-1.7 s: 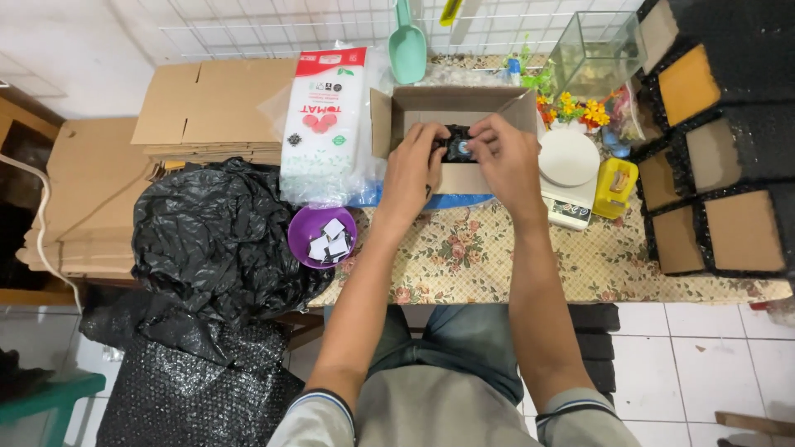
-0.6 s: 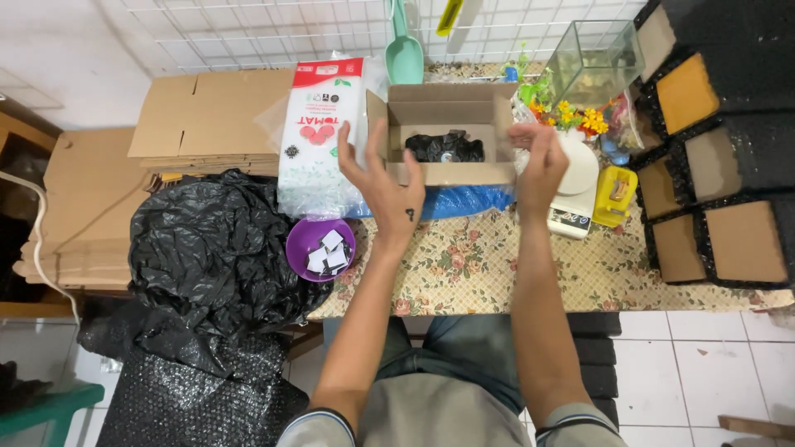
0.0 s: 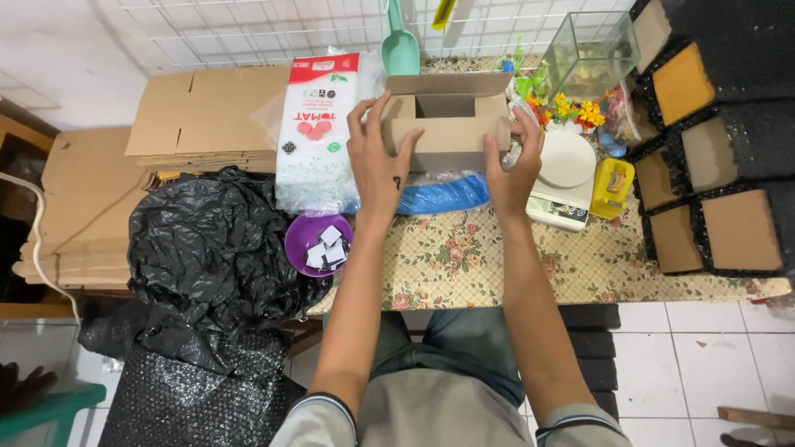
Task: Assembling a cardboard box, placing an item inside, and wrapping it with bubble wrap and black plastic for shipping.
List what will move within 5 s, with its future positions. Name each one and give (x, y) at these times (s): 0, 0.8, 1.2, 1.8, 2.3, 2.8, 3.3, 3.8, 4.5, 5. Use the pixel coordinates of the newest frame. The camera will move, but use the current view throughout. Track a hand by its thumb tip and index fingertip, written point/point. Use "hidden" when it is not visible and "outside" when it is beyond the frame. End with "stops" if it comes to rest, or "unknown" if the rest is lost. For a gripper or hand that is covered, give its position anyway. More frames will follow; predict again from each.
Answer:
left hand: (419, 132)/(385, 94) (456, 149)/(442, 124) (462, 164)/(441, 130) (459, 151)/(444, 115) (490, 169)/(498, 155) (600, 193)/(617, 186) (621, 182)/(623, 172) (633, 185)/(645, 173) (628, 187)/(637, 179) (628, 182)/(636, 178)
right hand: (489, 135)/(515, 110) (500, 126)/(530, 108) (472, 113)/(492, 91) (492, 116)/(503, 92) (547, 125)/(541, 115) (631, 196)/(636, 194) (620, 197)/(620, 199) (621, 204)/(613, 209) (619, 212)/(611, 214) (617, 210)/(611, 219)

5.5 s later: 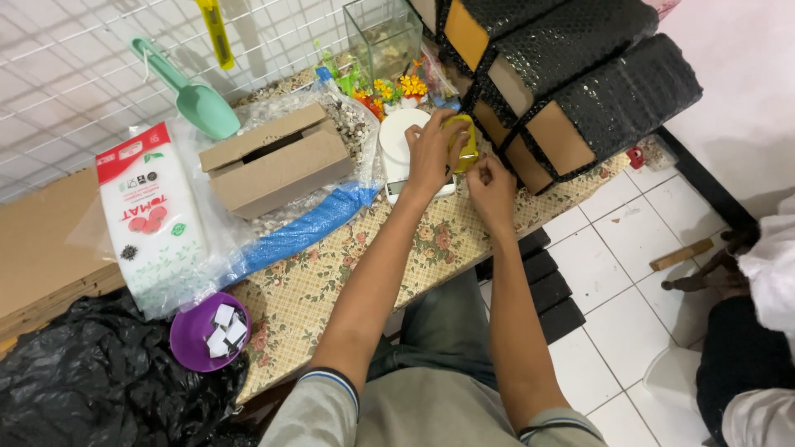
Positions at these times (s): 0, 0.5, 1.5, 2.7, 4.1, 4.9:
small brown cardboard box: (277, 161) (277, 161) (277, 161) (277, 160) (288, 166) (292, 167)
piece of clear tape: (473, 166) (375, 167) (203, 217) (228, 162) (226, 168) (231, 169)
left hand: (465, 135)/(468, 127) (385, 170)/(374, 144) (228, 211)/(152, 204) (234, 150)/(226, 140) (247, 170)/(252, 175) (249, 170)/(249, 161)
right hand: (473, 170)/(469, 175) (413, 154)/(383, 153) (248, 190)/(238, 185) (260, 148)/(258, 142) (264, 156)/(256, 147) (272, 145)/(270, 152)

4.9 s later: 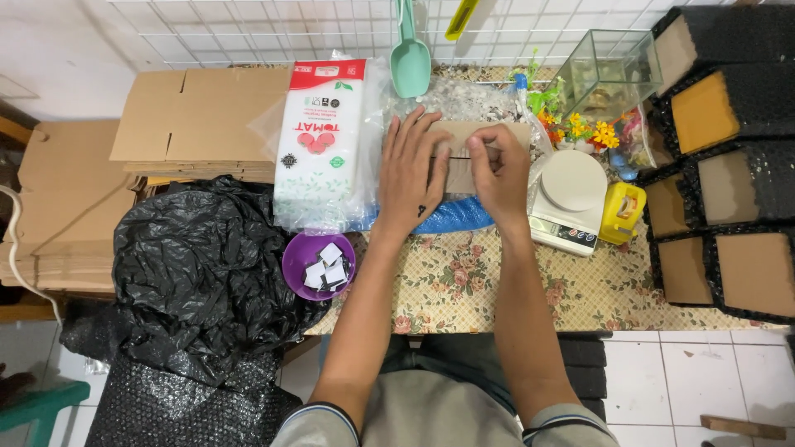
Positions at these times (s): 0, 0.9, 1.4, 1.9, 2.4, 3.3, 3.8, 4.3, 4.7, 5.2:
small brown cardboard box: (461, 156) (466, 154) (466, 153) (466, 149) (464, 137) (467, 115) stops
black bubble wrap sheet: hidden hidden hidden hidden hidden (169, 425) (169, 425) (169, 425) (153, 425) (132, 431)
piece of clear tape: (457, 148) (443, 160) (448, 157) (456, 148) (456, 148) hidden hidden hidden hidden hidden
left hand: (448, 149)/(450, 140) (445, 154)/(446, 133) (445, 159)/(452, 135) (434, 145)/(447, 127) (428, 143)/(431, 127) (252, 279)/(259, 259) (109, 443)/(98, 432) (159, 422)/(114, 435) (139, 438)/(129, 439) outside
right hand: (477, 135)/(469, 140) (451, 152)/(454, 156) (455, 151)/(479, 139) (458, 166)/(461, 139) (467, 155)/(477, 132) (318, 247)/(307, 226) (142, 415)/(114, 411) (125, 426)/(113, 432) (135, 422)/(128, 394) (81, 440)/(80, 428)

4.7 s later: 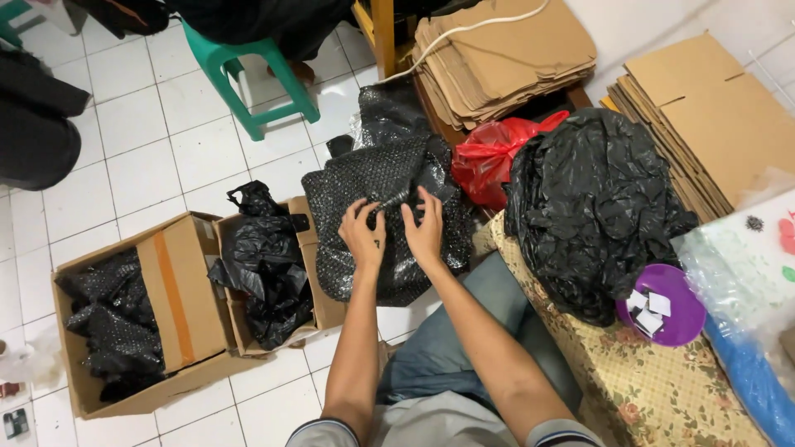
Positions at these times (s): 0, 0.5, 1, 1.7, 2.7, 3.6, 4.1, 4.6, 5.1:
small brown cardboard box: (789, 345) (789, 345) (789, 345) (789, 345) (789, 345) outside outside outside outside
black bubble wrap sheet: (379, 211) (382, 204) (404, 173) (505, 145) outside outside outside outside outside
left hand: (381, 212)/(378, 205) (389, 218)/(400, 205) (355, 200)/(374, 187) (412, 242)/(406, 221) (688, 324)/outside outside outside outside outside
right hand: (403, 207)/(418, 189) (392, 182)/(393, 174) (424, 170)/(430, 155) (581, 145)/(590, 123) outside outside outside outside outside

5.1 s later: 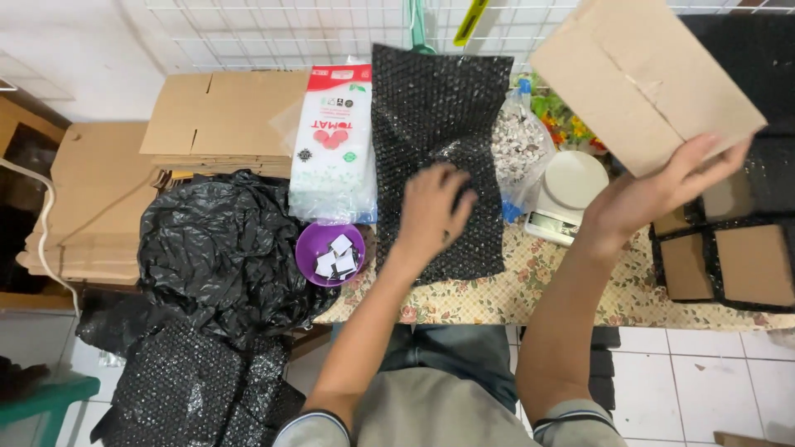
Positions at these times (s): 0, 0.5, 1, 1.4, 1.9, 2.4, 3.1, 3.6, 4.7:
small brown cardboard box: (646, 81) (459, 123) (463, 135) (458, 133) (463, 137) (466, 130) (466, 130) (463, 127) (478, 132)
black bubble wrap sheet: (439, 161) (445, 175) (449, 181) (448, 181) (454, 182) (452, 178) (474, 146) (459, 141) (481, 120)
left hand: (472, 191)/(470, 177) (497, 217)/(491, 184) (495, 216)/(495, 192) (483, 262)/(484, 229) (487, 259)/(486, 240) (492, 231)/(490, 225) (427, 158)/(428, 139) (415, 141)/(406, 129) (475, 135)/(462, 111)
right hand: (706, 142)/(747, 132) (522, 112)/(518, 107) (520, 115)/(519, 110) (515, 117)/(520, 103) (516, 122)/(524, 105) (526, 123)/(538, 89) (524, 128)/(527, 132) (515, 122)/(529, 118) (514, 88)/(525, 63)

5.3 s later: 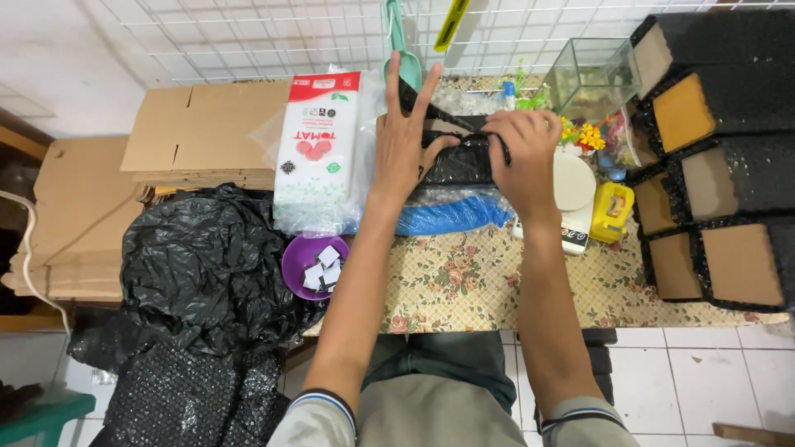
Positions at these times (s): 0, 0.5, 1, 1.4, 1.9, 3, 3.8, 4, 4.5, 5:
left hand: (456, 135)/(435, 67) (427, 137)/(428, 124) (383, 161)/(391, 144) (408, 139)/(383, 120) (402, 133)/(368, 120) (389, 141)/(404, 131) (454, 172)/(458, 151) (456, 169)/(449, 136) (454, 173)/(446, 147) (455, 171)/(433, 139)
right hand: (492, 132)/(482, 131) (480, 144)/(480, 142) (475, 144)/(481, 143) (469, 150)/(481, 146) (468, 148)/(471, 136) (467, 143)/(466, 146) (470, 133)/(469, 134) (466, 141)/(470, 143) (456, 147)/(460, 133) (466, 171)/(485, 138)

